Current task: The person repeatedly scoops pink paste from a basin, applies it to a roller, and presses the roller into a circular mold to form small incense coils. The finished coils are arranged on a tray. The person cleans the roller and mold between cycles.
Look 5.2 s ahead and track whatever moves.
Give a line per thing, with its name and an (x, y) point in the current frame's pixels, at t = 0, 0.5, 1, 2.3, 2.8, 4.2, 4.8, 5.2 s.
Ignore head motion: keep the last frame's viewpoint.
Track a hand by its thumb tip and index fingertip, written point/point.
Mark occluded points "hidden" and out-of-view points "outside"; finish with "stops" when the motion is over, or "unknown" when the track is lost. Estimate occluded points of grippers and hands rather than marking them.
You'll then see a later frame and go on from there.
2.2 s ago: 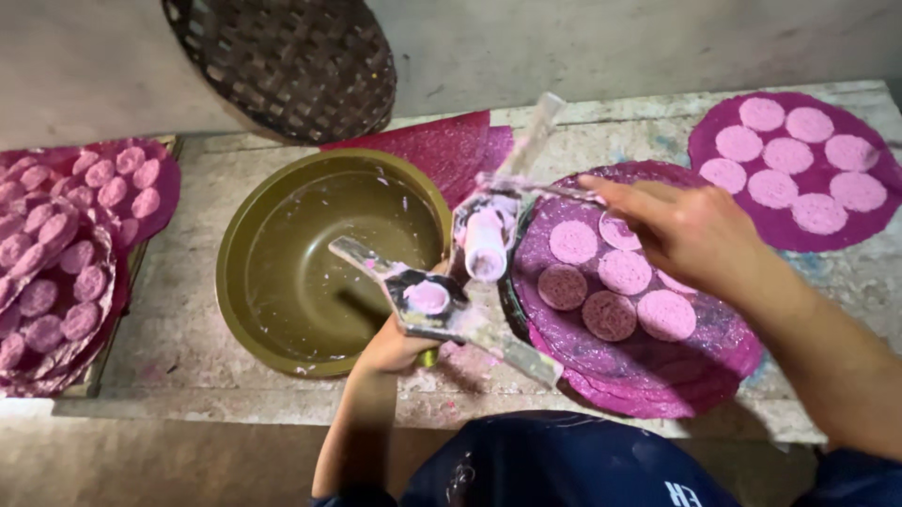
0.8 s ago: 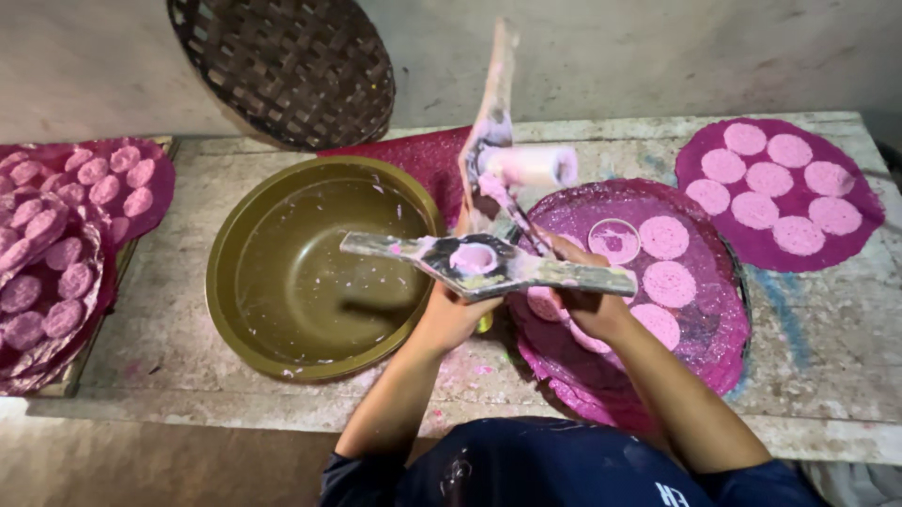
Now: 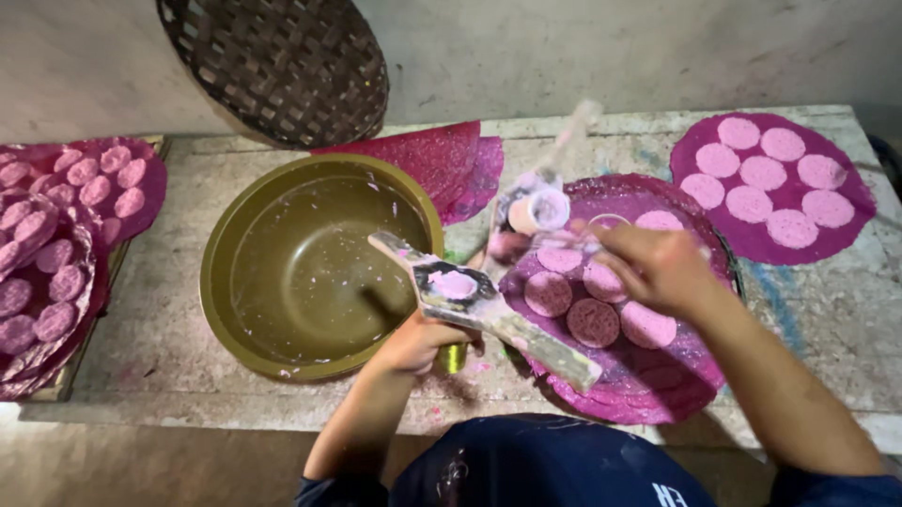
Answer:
wooden press handle with brass cylinder: (455, 292) (431, 303) (430, 323) (477, 285) (370, 285) (504, 316) (590, 323) (656, 220)
wooden press handle with white plunger: (527, 206) (511, 229) (507, 262) (502, 205) (333, 205) (608, 231) (605, 312) (676, 206)
thin flat scraper stick: (564, 242) (611, 243) (577, 276) (527, 284) (439, 276) (344, 271) stops
left hand: (471, 335)/(480, 308) (446, 347)/(460, 296) (456, 355)/(474, 256) (482, 287)/(458, 217) (387, 278)/(310, 240) (524, 357)/(534, 309) (604, 342)/(611, 316) (607, 127)/(616, 146)
right hand: (601, 259)/(582, 226) (643, 264)/(611, 236) (633, 306)/(603, 273) (567, 304)/(534, 268) (478, 302)/(456, 276) (600, 227)/(574, 208) (642, 315)/(604, 330) (717, 229)/(704, 279)

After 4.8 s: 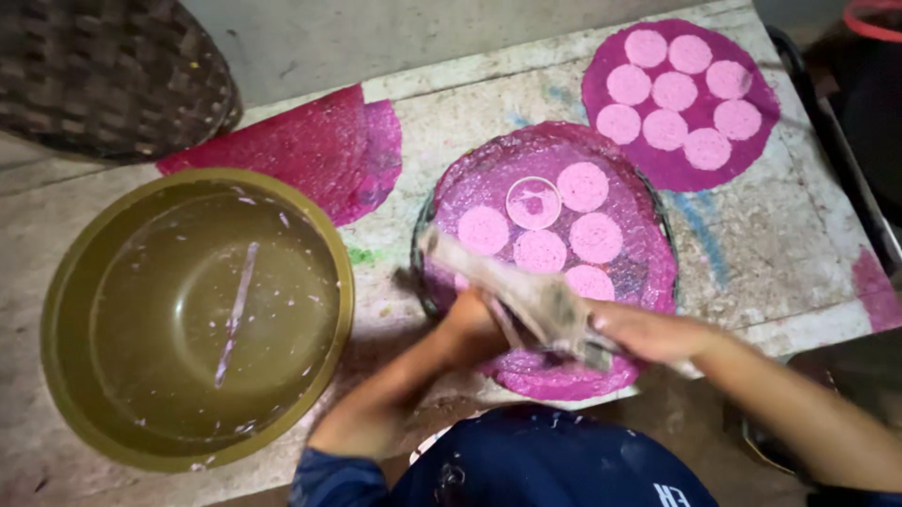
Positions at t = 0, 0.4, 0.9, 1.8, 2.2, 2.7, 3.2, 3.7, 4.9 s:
wooden press handle with brass cylinder: (533, 318) (585, 183) (557, 177) (562, 181) (579, 165) (706, 217) (767, 261) (799, 260) (718, 270)
wooden press handle with white plunger: (547, 303) (601, 160) (563, 157) (572, 162) (593, 151) (734, 209) (802, 257) (840, 257) (755, 273)
white ring mold: (533, 203) (533, 203) (533, 203) (533, 203) (533, 198) (537, 192) (535, 193) (434, 284) (440, 383)
left hand: (550, 336)/(553, 305) (517, 78)/(530, 101) (493, 93)/(502, 117) (506, 96)/(510, 115) (495, 164)/(520, 182) (539, 208)/(511, 149) (539, 223)/(509, 154) (440, 311)/(392, 231) (475, 373)/(440, 320)
right hand: (587, 308)/(547, 319) (647, 183)/(638, 235) (599, 187)/(612, 196) (604, 182)/(608, 195) (630, 181)/(628, 215) (739, 264)/(688, 266) (788, 312)/(732, 307) (795, 311)/(751, 302) (722, 336)/(702, 327)

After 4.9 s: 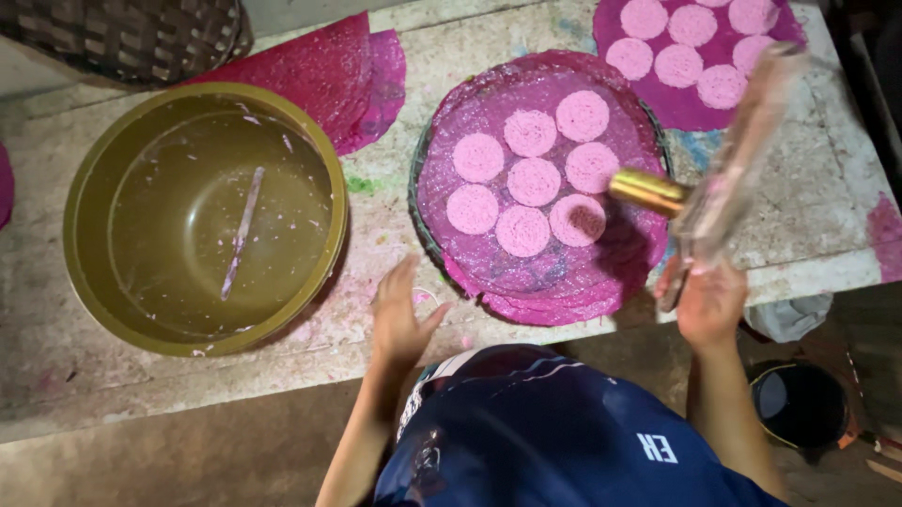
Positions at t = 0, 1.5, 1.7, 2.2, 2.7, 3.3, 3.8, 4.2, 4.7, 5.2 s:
wooden press handle with brass cylinder: (698, 208) (454, 363) (469, 415) (221, 467) outside (134, 314) (138, 306) stops
wooden press handle with white plunger: (719, 201) (503, 364) (519, 400) (565, 351) (250, 260) (205, 263) stops
thin flat scraper stick: (242, 232) (242, 232) (242, 232) (242, 232) (242, 232) (242, 232) (265, 280) (208, 215) (189, 219) (344, 99)
white ring mold: (420, 310) (420, 310) (420, 310) (420, 310) (420, 310) (371, 343) (253, 291) outside stops
left hand: (450, 307)/(416, 255) (492, 376)/(507, 332) (503, 380)/(521, 349) (346, 369)/(350, 358) (209, 308)/(199, 301) (223, 296)/(198, 258) (296, 200)/(290, 185) (246, 184)/(248, 172) (202, 254)/(217, 236) (121, 302)/(47, 290)
right hand: (687, 270)/(673, 264) (552, 366)/(518, 301) (564, 387)/(549, 340) (593, 320)/(580, 299) (338, 240)/(332, 226) (413, 300)/(399, 287) (403, 255)/(408, 252) (292, 280)/(285, 258) (237, 168)/(234, 169) (385, 109)/(385, 98)

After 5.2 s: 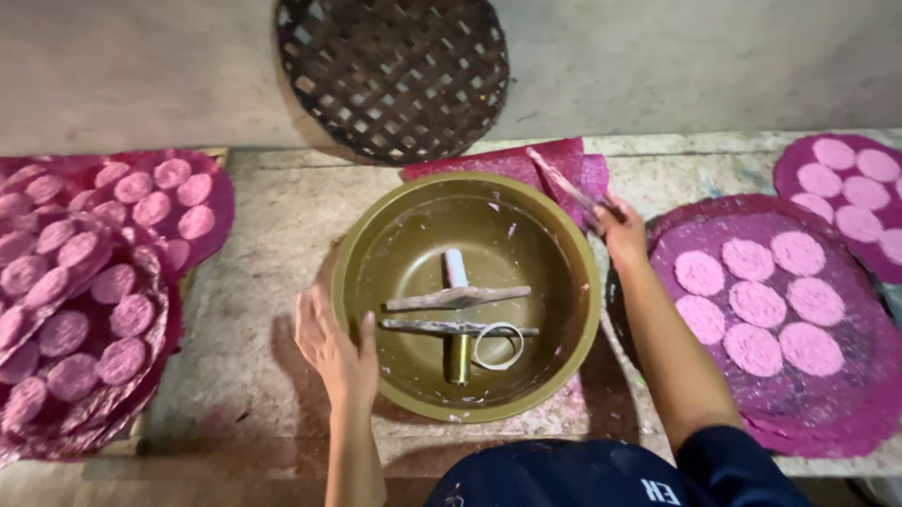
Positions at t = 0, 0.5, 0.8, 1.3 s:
olive green plastic basin: (467, 296) (398, 321) (225, 374) outside
thin flat scraper stick: (568, 187) (539, 196) stops
left hand: (369, 314)/(319, 287) (352, 440)/(344, 420) outside outside
right hand: (602, 204)/(602, 195) (508, 245)/(505, 221) (439, 322)/(430, 320) (506, 369)/(500, 364)

